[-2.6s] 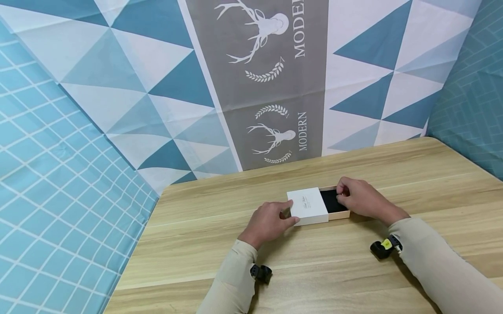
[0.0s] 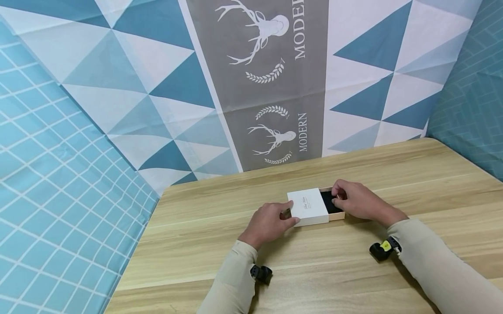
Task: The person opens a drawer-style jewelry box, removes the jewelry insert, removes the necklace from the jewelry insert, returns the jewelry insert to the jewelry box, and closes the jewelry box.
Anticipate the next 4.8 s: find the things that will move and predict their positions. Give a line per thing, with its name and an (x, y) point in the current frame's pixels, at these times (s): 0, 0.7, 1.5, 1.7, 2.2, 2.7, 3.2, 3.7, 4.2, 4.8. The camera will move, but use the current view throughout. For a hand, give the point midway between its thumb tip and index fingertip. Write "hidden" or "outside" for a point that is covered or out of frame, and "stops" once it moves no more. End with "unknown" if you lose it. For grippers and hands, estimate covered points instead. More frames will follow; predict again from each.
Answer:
right hand: (332, 200) (330, 200) (325, 197) (324, 196) (324, 194) (326, 193) (325, 192) (326, 194) stops

